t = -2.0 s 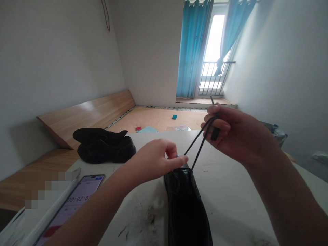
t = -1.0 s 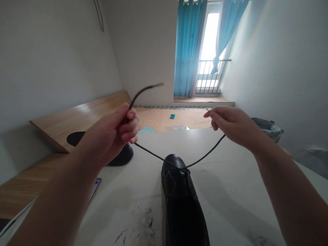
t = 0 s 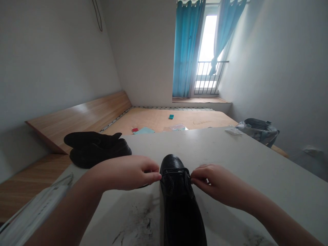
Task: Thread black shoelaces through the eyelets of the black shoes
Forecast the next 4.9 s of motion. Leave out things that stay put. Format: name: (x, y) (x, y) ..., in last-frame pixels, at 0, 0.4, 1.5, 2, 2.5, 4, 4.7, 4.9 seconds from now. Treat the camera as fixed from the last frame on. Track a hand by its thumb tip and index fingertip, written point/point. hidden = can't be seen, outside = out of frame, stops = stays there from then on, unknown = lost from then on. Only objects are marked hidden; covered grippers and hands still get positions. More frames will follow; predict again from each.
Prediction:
black leather shoe: (181, 202) (181, 202) (181, 202) (182, 204) (188, 205) (141, 215) stops
black shoelace: (175, 172) (175, 172) (175, 173) (179, 172) hidden (150, 161) (151, 163) (165, 173)
left hand: (162, 175)/(153, 188) (157, 176)/(153, 183) (164, 179)/(157, 190) (173, 180)/(168, 172) (167, 184)/(171, 188) (152, 117)/(154, 118) (145, 118)/(154, 116) (155, 143)/(174, 136)
right hand: (195, 178)/(200, 190) (193, 177)/(189, 180) (188, 184)/(188, 181) (192, 187)/(185, 185) (183, 180)/(177, 185) (154, 120)/(144, 112) (150, 123)/(162, 159) (180, 96)/(197, 136)

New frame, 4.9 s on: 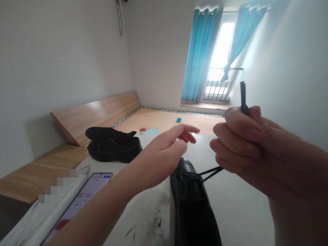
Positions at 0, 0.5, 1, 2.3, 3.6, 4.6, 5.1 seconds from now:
black leather shoe: (193, 205) (199, 208) (200, 208) (200, 207) (200, 207) (203, 210) (200, 210)
black shoelace: (209, 173) (218, 164) (233, 181) (195, 171) (197, 175) stops
left hand: (182, 145)/(199, 140) (203, 209)/(197, 170) (206, 213)/(197, 180) (171, 119)/(176, 129) (185, 185)/(177, 195) (181, 188)/(184, 191) (181, 189)/(185, 196)
right hand: (232, 106)/(241, 142) (239, 99)/(240, 130) (276, 90)/(235, 128) (226, 110)/(224, 112) (212, 188)/(209, 192) (216, 199)/(201, 193) (212, 193)/(204, 196)

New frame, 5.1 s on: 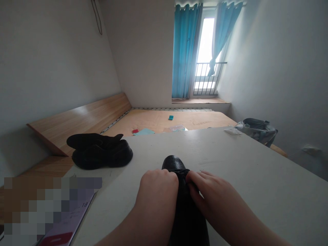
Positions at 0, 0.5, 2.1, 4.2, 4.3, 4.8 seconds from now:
black leather shoe: (184, 203) (184, 204) (183, 203) hidden (185, 213) (184, 207)
black shoelace: (182, 172) (183, 171) (182, 164) (177, 173) (175, 165) (186, 159)
left hand: (166, 185)/(171, 192) (173, 165)/(172, 173) (185, 146)/(183, 151) unknown
right hand: (196, 184)/(189, 189) (192, 178)/(190, 185) (183, 154)/(173, 167) (169, 124)/(171, 142) (166, 117)/(166, 130) (184, 115)/(186, 125)

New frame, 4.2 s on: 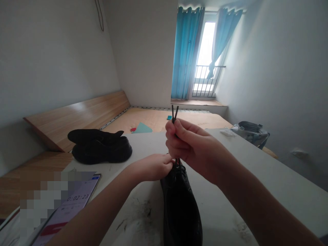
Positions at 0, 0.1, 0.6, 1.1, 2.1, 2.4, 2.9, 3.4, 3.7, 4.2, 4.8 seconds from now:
black shoelace: (177, 162) (175, 157) (184, 154) (182, 150) (174, 158) (173, 159) (176, 163) (177, 163) (179, 163) (176, 174) (178, 172)
right hand: (171, 122)/(173, 136) (168, 116)/(169, 126) (183, 115)/(185, 124) (180, 115)/(178, 123) (173, 149)/(183, 154) (176, 156)/(179, 161) (171, 157)/(178, 161) (178, 149)/(181, 159) (192, 152)/(197, 159) (210, 168)/(215, 176) (190, 174)/(186, 171)

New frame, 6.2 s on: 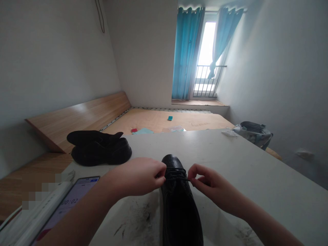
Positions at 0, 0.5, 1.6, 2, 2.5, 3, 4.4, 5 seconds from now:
black shoelace: (178, 178) (180, 176) (187, 169) (185, 171) (176, 173) (174, 175) (172, 171) hidden
left hand: (167, 179)/(159, 186) (167, 187)/(160, 189) (180, 175)/(176, 182) (179, 176)/(178, 180) (163, 178)/(159, 182) (151, 177)/(149, 180) (161, 183)/(153, 184) (179, 175)/(172, 180)
right hand: (190, 181)/(192, 184) (196, 165)/(189, 162) (180, 175)/(180, 183) (179, 178)/(182, 183) (184, 176)/(185, 179) (197, 183)/(197, 188) (183, 176)/(177, 170) (177, 168)/(176, 173)

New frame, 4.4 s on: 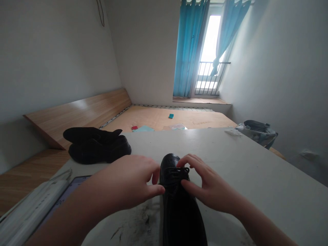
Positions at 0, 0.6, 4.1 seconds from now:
black shoelace: (175, 176) hidden (271, 145)
black shoe with loose insole: (99, 148) (99, 148) (167, 175)
left hand: (162, 186)/(153, 187) (181, 177)/(174, 182) unknown
right hand: (186, 178)/(180, 172) (179, 170)/(177, 174) (188, 198)/(190, 204)

